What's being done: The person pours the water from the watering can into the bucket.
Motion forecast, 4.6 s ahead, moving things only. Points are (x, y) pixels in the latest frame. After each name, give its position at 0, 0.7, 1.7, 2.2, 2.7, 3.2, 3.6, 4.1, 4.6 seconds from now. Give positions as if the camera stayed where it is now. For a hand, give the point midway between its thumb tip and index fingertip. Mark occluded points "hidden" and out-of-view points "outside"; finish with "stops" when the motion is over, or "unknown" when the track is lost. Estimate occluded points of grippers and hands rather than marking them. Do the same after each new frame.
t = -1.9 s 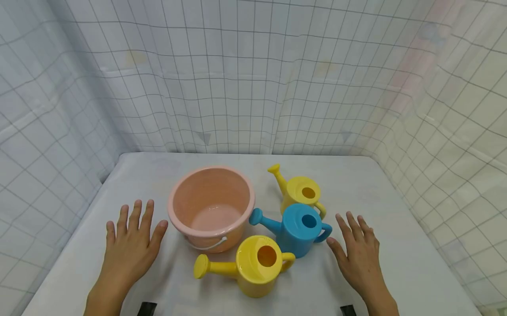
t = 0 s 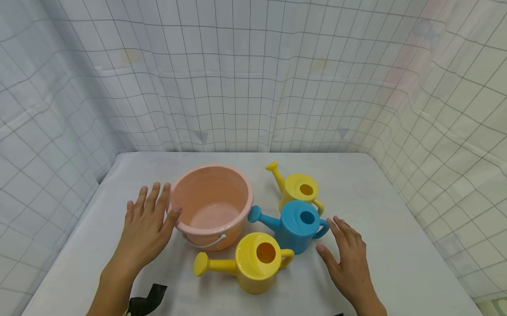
right hand: (313, 232) (303, 240) (294, 247) (287, 250) (282, 252) (278, 253) (275, 253) (273, 254) (271, 259)

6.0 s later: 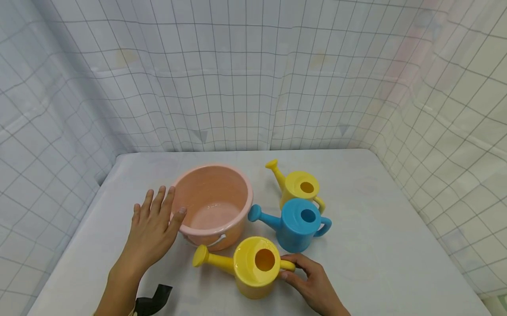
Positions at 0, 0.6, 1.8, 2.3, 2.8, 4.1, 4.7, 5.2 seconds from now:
large yellow watering can: (254, 266) (254, 268) (254, 268) (254, 268) (256, 269) (262, 270) (262, 270) (269, 266)
right hand: (270, 264) (269, 267) (268, 268) (271, 265) (273, 264) (278, 260) (279, 260) (287, 257)

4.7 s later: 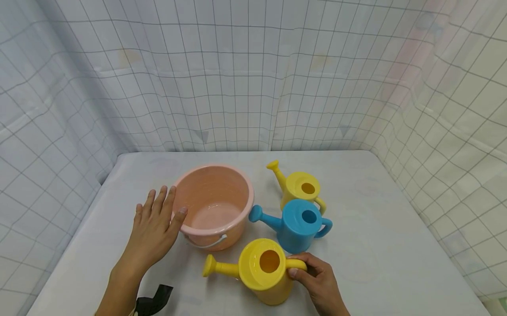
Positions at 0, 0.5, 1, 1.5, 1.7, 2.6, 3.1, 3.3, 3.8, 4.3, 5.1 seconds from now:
large yellow watering can: (262, 270) (269, 266) (275, 263) (278, 258) (279, 255) (290, 233) (291, 216) (291, 210) (290, 199) (287, 188) (282, 180)
right hand: (279, 260) (287, 258) (295, 252) (300, 246) (302, 245) (314, 225) (315, 209) (315, 202) (313, 189) (309, 177) (302, 166)

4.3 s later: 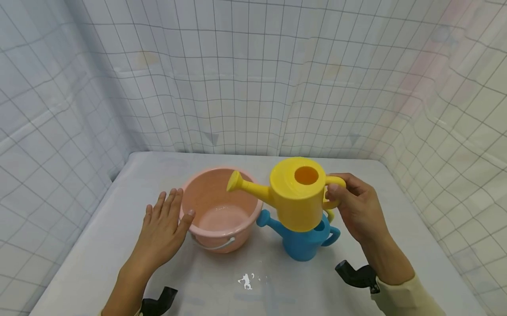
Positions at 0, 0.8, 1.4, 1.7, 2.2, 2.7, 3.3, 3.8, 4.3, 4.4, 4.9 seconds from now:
large yellow watering can: (296, 193) (292, 185) (290, 182) (289, 182) (287, 180) stops
right hand: (319, 183) (312, 172) (307, 168) (304, 166) (300, 163) (296, 162) (293, 160) (291, 160) (288, 160) stops

